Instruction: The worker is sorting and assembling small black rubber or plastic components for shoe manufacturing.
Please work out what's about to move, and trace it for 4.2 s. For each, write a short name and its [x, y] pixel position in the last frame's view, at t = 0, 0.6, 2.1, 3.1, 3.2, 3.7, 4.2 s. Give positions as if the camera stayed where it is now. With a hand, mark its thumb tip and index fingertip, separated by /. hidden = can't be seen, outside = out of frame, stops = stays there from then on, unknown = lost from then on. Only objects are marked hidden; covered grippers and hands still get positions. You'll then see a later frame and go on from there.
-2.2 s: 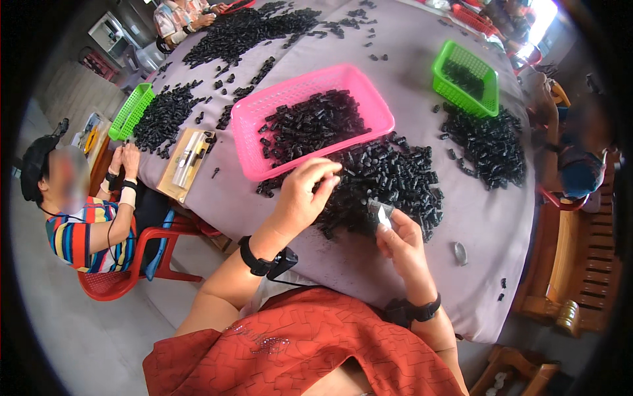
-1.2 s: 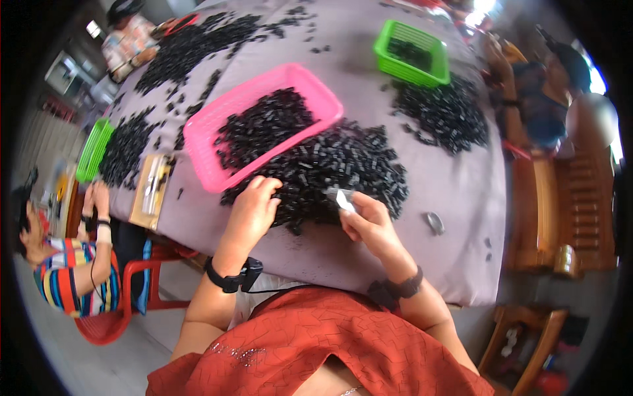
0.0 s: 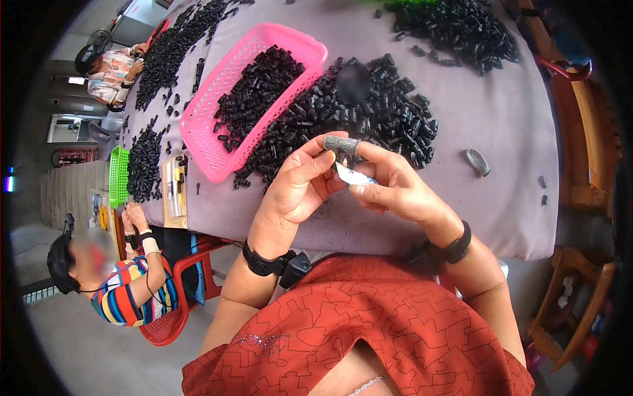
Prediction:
small trimming knife: [356, 178] [361, 166] [354, 182] [356, 175] [354, 175] [365, 166] [411, 140]
small black rubber part: [334, 164] [319, 153] [331, 171] [334, 171] [333, 170] hidden hidden
left hand: [328, 152]/[342, 133] [308, 150]/[324, 132] [323, 158]/[338, 137] [325, 160]/[339, 139] [324, 160]/[338, 139] [243, 106]/[240, 89] [338, 148]/[339, 133]
right hand: [352, 188]/[335, 147] [357, 172]/[338, 151] [352, 188]/[331, 155] [354, 184]/[332, 159] [353, 182]/[330, 158] [361, 173]/[341, 142] [406, 140]/[396, 132]

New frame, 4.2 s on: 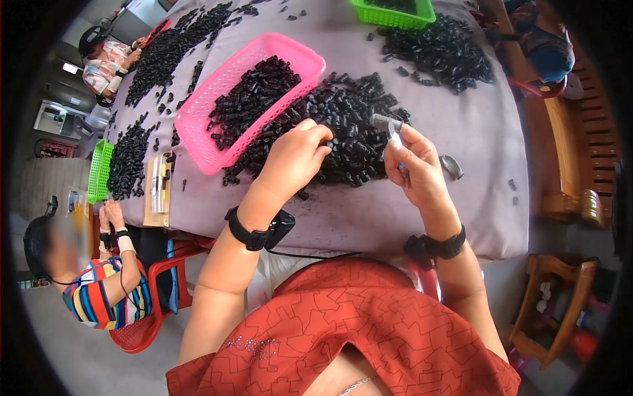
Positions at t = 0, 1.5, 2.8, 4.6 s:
small trimming knife: [396, 142] [358, 144] [364, 132] [359, 138]
small black rubber part: hidden [345, 129] [332, 121] [346, 138]
left hand: [327, 151]/[329, 137] [340, 114]/[353, 108] [323, 111]/[339, 104] [340, 124]/[356, 114]
right hand: [391, 141]/[382, 135] [357, 146]/[347, 112] [362, 133]/[351, 109] [359, 142]/[343, 125]

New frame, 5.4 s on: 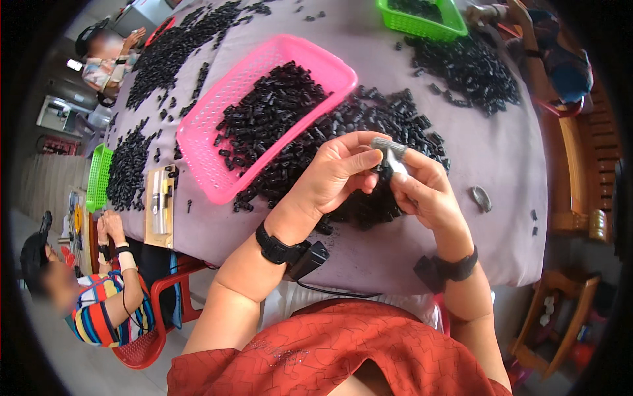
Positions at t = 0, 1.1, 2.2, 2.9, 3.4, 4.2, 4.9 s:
small trimming knife: [398, 167] [406, 156] [388, 174] [392, 167] [399, 161] [386, 177] [389, 176]
small black rubber part: hidden [362, 143] [370, 149] [376, 161] [362, 146] [371, 161] [372, 164]
left hand: [377, 151]/[388, 139] [365, 150]/[372, 136] [364, 137]/[373, 127] [371, 146]/[382, 131] [354, 137]/[364, 127] [369, 145]/[379, 127] [370, 147]/[382, 128]
right hand: [395, 173]/[380, 149] [404, 155]/[395, 152] [390, 177]/[380, 139] [390, 173]/[380, 142] [395, 165]/[385, 139] [388, 184]/[375, 141] [389, 181]/[372, 144]

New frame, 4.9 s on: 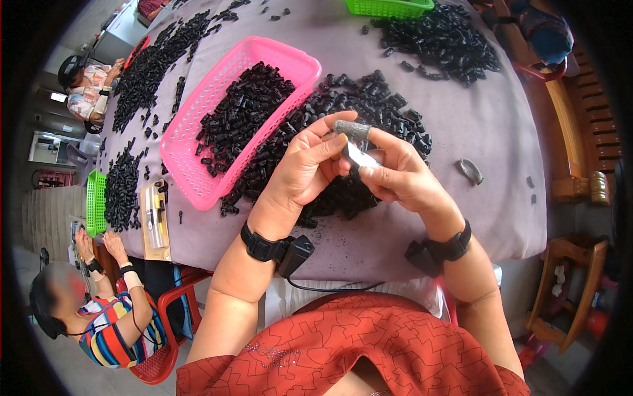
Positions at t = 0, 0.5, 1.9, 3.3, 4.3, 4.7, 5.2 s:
small trimming knife: [364, 160] [367, 155] [383, 140] [373, 142] [376, 140] [359, 158] [359, 156]
small black rubber part: hidden hidden [334, 135] [356, 149] [361, 140] [346, 147] [346, 149]
left hand: [342, 133]/[354, 114] [340, 133]/[354, 112] [336, 140]/[332, 127] [352, 140]/[359, 136] [352, 143]/[354, 135] [337, 131]/[345, 131] [342, 134]/[347, 140]
right hand: [363, 166]/[344, 130] [366, 161]/[347, 129] [378, 140]/[366, 135] [368, 149]/[364, 132] [376, 141]/[368, 126] [362, 160]/[353, 130] [364, 157]/[350, 134]

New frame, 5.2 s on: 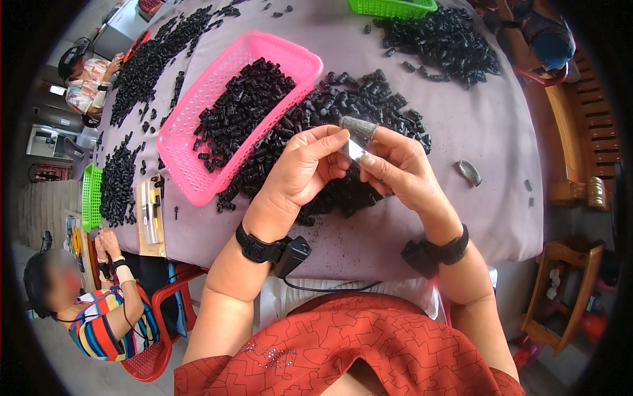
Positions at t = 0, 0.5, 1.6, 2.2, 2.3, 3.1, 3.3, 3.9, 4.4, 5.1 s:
small trimming knife: [358, 153] [359, 156] [365, 154] [369, 152] [373, 144] [376, 136] [374, 137] [363, 149] [356, 159] [362, 150]
small black rubber part: hidden hidden hidden hidden hidden hidden [331, 146] [349, 139] [346, 149] [350, 147]
left hand: [342, 132]/[347, 138] [340, 133]/[346, 137] [344, 134]/[352, 139] [340, 127]/[348, 132] [257, 97]/[299, 87] [334, 146]/[332, 130] [328, 150]/[332, 137] [342, 132]/[347, 116] [340, 130]/[352, 114] [343, 132]/[357, 117]
right hand: [364, 155]/[350, 132] [363, 159]/[349, 129] [367, 155]/[353, 137] [370, 151]/[354, 128] [374, 146]/[359, 122] [378, 136]/[365, 128] [377, 137]/[367, 136] [367, 151]/[357, 123] [361, 163]/[346, 130] [365, 155]/[350, 135]

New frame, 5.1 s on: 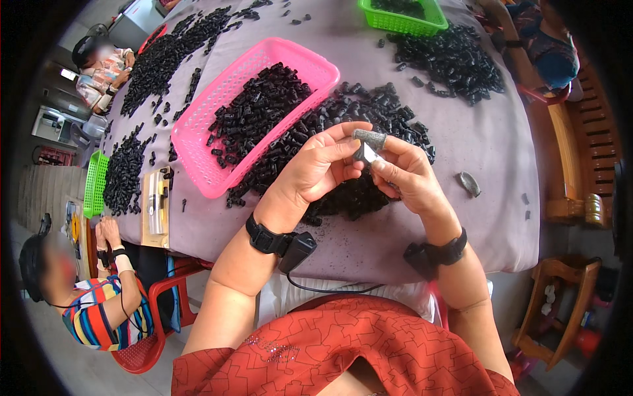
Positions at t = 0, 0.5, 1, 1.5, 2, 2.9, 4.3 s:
small trimming knife: [372, 156] [372, 156] [369, 161] [369, 160] [369, 162] [390, 144] [391, 143]
small black rubber part: [360, 152] [360, 152] [358, 153] [358, 152] [358, 153] [350, 136] hidden
left hand: [355, 139]/[368, 125] [355, 140]/[370, 127] [354, 139]/[370, 126] [353, 138]/[370, 126] [354, 136]/[370, 125] [342, 127]/[357, 120] [354, 151]/[355, 131]
right hand: [375, 160]/[361, 142] [375, 161]/[363, 140] [373, 163]/[360, 141] [373, 162]/[360, 143] [373, 164]/[359, 142] [389, 143]/[378, 131] [389, 144]/[378, 134]

